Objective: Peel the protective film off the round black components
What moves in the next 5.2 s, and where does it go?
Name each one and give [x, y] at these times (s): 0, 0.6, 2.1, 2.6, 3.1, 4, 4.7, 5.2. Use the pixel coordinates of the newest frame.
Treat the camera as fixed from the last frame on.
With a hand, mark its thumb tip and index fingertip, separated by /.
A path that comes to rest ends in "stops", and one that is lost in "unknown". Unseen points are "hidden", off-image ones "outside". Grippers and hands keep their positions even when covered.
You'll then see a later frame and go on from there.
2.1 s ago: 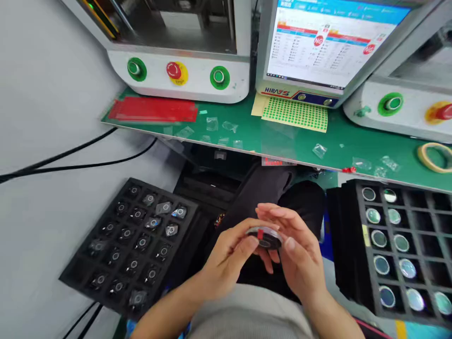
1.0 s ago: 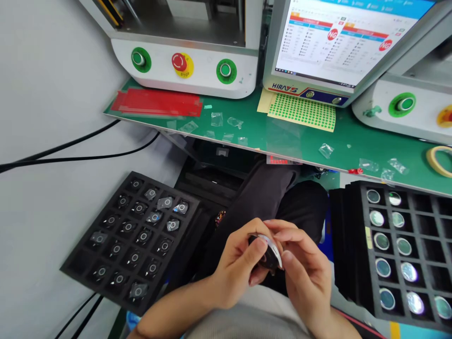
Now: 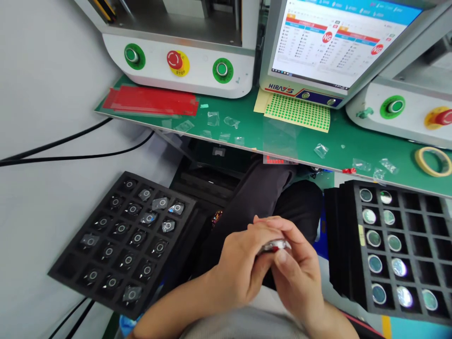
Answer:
round black watch body: [274, 247] [272, 263] [306, 150] [306, 140] [306, 132] stops
left hand: [277, 253]/[288, 241] [266, 230]/[280, 270] [269, 190]/[278, 196] [273, 157]/[272, 161] [270, 156]/[269, 157] [270, 157]/[272, 158] [264, 170]/[261, 166] [89, 255]/[83, 257]
right hand: [280, 252]/[272, 225] [266, 294]/[290, 243] [295, 162]/[308, 145] [287, 143]/[285, 142] [270, 155]/[269, 157] [271, 155]/[270, 154] [286, 168]/[283, 166] unknown

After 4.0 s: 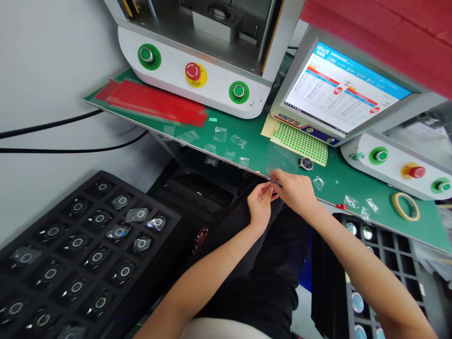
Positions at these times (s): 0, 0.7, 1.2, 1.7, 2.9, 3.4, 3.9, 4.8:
round black watch body: hidden hidden hidden outside [296, 293] [304, 302] [310, 308] [295, 273]
small red adhesive tab: hidden hidden hidden hidden [314, 241] [314, 274] [314, 321] [293, 275]
left hand: [274, 185]/[273, 185] [266, 196]/[262, 191] [18, 283]/[7, 284] [22, 280]/[13, 285] [300, 331]/[311, 273] [300, 327]/[322, 280] [306, 330]/[335, 290] [296, 297]/[295, 247]
right hand: [273, 181]/[272, 179] [292, 202]/[289, 199] unknown

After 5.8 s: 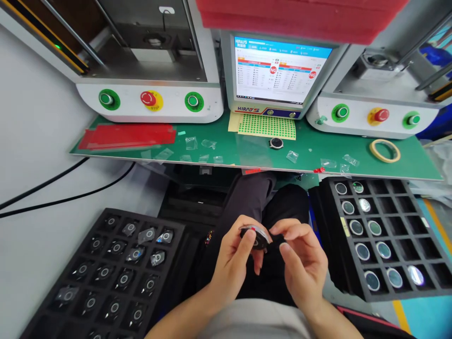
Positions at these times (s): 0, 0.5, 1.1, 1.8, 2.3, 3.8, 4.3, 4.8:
round black watch body: [256, 236] [267, 244] [277, 252] [284, 325] [257, 217] [261, 127] stops
round black watch body: [155, 41] [155, 41] [155, 41] [155, 41] [155, 41] hidden hidden [137, 42]
round black watch body: [378, 60] [378, 60] [378, 60] [378, 60] [378, 60] hidden hidden [426, 55]
left hand: [254, 229]/[265, 237] [270, 251]/[280, 248] [272, 257]/[280, 242] [274, 309]/[294, 288] [265, 191]/[257, 213] [231, 102]/[231, 102] unknown
right hand: [284, 242]/[286, 242] [269, 246]/[258, 228] [277, 255]/[272, 246] [297, 323]/[279, 308] [255, 238]/[283, 189] unknown

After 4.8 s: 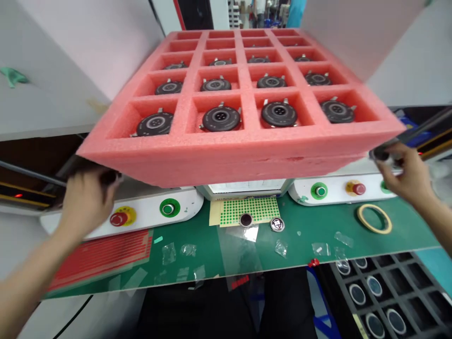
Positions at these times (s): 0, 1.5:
round black watch body: [246, 219] [124, 157]
round black watch body: [108, 177] [217, 238]
round black watch body: [382, 153] [310, 228]
left hand: [129, 195]/[124, 187] [119, 158]/[105, 155]
right hand: [372, 165]/[377, 153] [277, 229]/[273, 221]

